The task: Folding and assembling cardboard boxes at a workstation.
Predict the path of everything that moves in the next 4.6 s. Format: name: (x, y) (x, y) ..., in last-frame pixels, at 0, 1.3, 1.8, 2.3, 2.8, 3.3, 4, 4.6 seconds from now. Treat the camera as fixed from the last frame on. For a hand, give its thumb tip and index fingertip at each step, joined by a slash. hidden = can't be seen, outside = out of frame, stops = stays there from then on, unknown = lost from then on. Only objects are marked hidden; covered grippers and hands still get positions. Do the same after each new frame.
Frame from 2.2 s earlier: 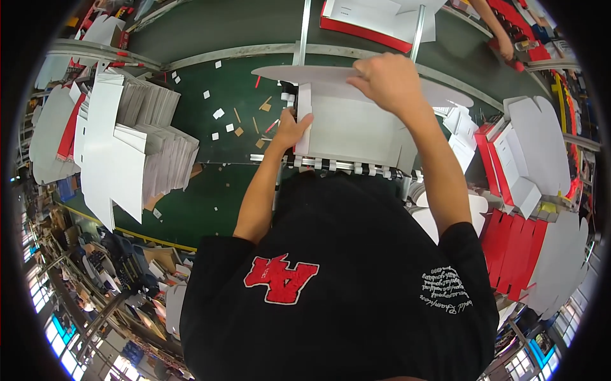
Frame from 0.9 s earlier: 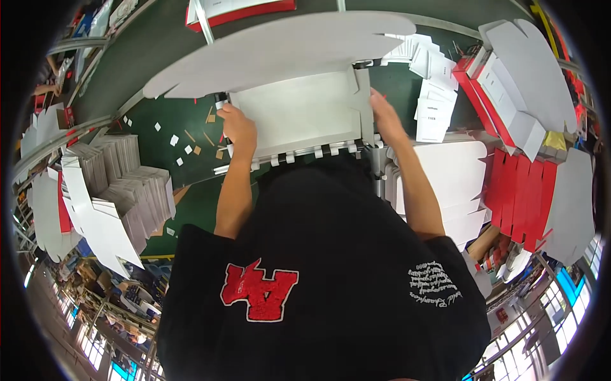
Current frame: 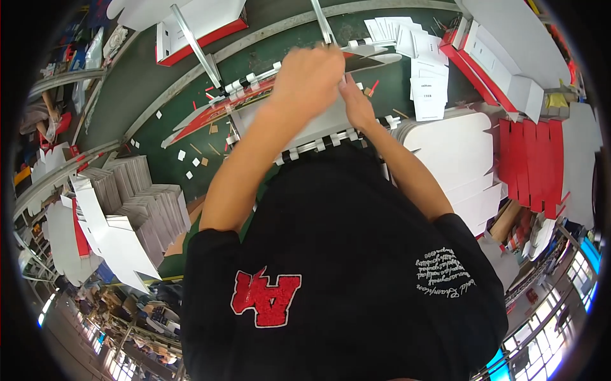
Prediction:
red and white cardboard box with lid: (291, 112) (288, 107) (290, 92) (294, 99) (292, 105) (293, 106) (284, 107) (292, 120)
left hand: (332, 73)/(333, 66) (353, 83)/(345, 87) (375, 106)/(354, 73) (383, 133)/(345, 108) (379, 139)/(345, 106) (355, 128)/(340, 110) (338, 80)/(336, 80) (316, 80)/(308, 77)
right hand: (347, 84)/(348, 78) (362, 78)/(358, 77) (357, 46)/(365, 36) (355, 49)/(365, 54) (361, 55)/(366, 54) (360, 57)/(361, 47) (349, 88)/(347, 81) (340, 90)/(349, 88)

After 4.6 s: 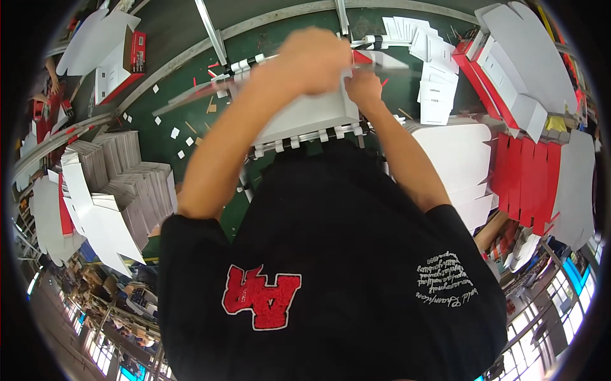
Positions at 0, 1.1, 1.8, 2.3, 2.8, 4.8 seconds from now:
red and white cardboard box with lid: (298, 105) (306, 77) (276, 61) stops
white cardboard insert with two square holes: (95, 214) (95, 214) (98, 228) (97, 236) (118, 265) (115, 200)
left hand: (334, 67)/(325, 63) (256, 110)/(248, 104) (133, 218)/(125, 217) (138, 227)/(137, 230) (178, 267)/(168, 271) (115, 222)/(103, 247)
right hand: (347, 81)/(356, 80) (368, 74)/(374, 60) (296, 135)/(296, 111) (244, 178)/(245, 164) (144, 216)/(148, 208) (345, 149)/(414, 135)

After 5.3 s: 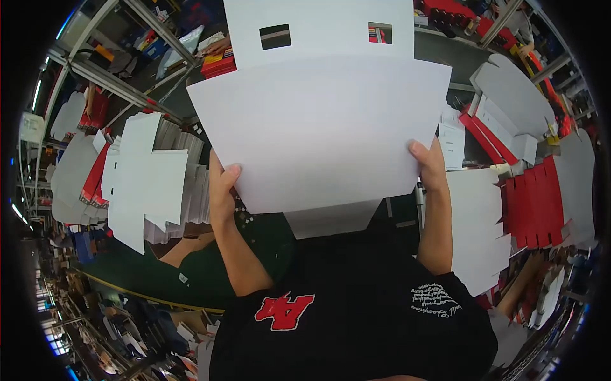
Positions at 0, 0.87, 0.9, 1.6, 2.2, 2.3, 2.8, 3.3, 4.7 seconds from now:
white cardboard insert with two square holes: (323, 129) (316, 142) (314, 142) (352, 137) (345, 146) (342, 144) (356, 148) stops
left hand: (238, 163)/(236, 135) (277, 162)/(271, 148) (275, 161)/(267, 147) (378, 155)/(379, 158) (357, 159)/(358, 162) (359, 158)/(359, 162) (353, 160)/(339, 155) (330, 144)/(307, 149) (315, 153)/(298, 143)
right hand: (418, 144)/(412, 118) (364, 152)/(365, 142) (360, 155)/(360, 143) (377, 108)/(369, 106) (357, 126)/(352, 122) (354, 126)/(351, 123) (361, 132)/(357, 128) (354, 132)/(357, 127) (352, 134)/(354, 127)

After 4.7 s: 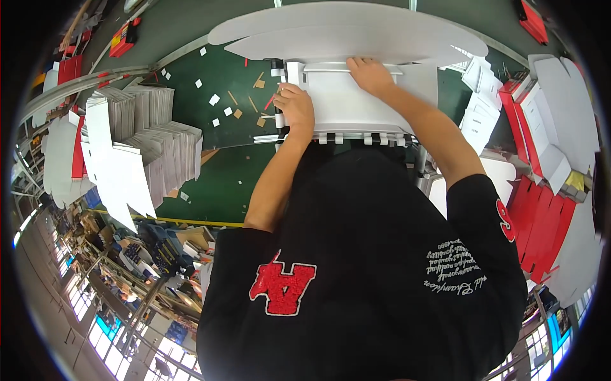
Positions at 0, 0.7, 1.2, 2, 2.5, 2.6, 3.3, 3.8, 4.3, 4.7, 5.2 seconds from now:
red and white cardboard box with lid: (346, 86) (346, 86) (346, 86) (346, 86) (346, 86) (346, 86) (345, 80) (347, 83) (323, 84) (150, 2) (190, 47)
white cardboard insert with two square holes: (348, 100) (355, 91) (360, 91) (354, 92) (360, 92) (360, 92) (350, 90) (351, 92) (335, 95) outside (214, 40)
white paper leaflet: hidden hidden hidden (478, 118) (494, 125) (502, 115) (354, 96) (354, 96) (346, 80) outside (217, 43)
left hand: (303, 91)/(281, 82) (317, 104)/(300, 85) (323, 102)/(297, 85) (305, 93)/(290, 92) (307, 91)/(282, 79) (353, 102)/(335, 81) (306, 90)/(288, 91) (305, 88)/(283, 81) (257, 118)/(236, 109) (161, 56)/(170, 43) (194, 90)/(195, 85)
right hand: (352, 72)/(356, 64) (295, 82)/(314, 89) (304, 71)/(313, 83) (471, 120)/(494, 135) (496, 142)/(496, 140) (494, 141)/(502, 137) (433, 114)/(435, 109) (434, 116)/(451, 114) (361, 134)/(366, 115) (297, 48)/(317, 9) (427, 147)/(421, 145)

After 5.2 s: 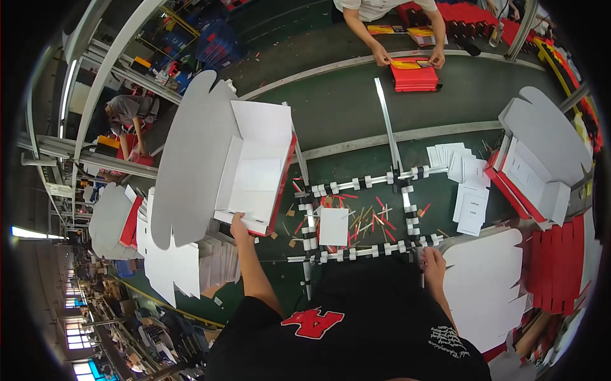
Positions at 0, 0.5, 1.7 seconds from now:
red and white cardboard box with lid: (241, 176) (234, 108) (339, 176)
white cardboard insert with two square holes: (258, 173) (246, 108) (341, 183)
white paper leaflet: (260, 175) (251, 111) hidden
left hand: (242, 210)/(242, 205) (236, 134)/(239, 139) (428, 275)/(426, 279)
right hand: (429, 248)/(425, 247) (420, 246)/(415, 247) (435, 285)/(455, 280)

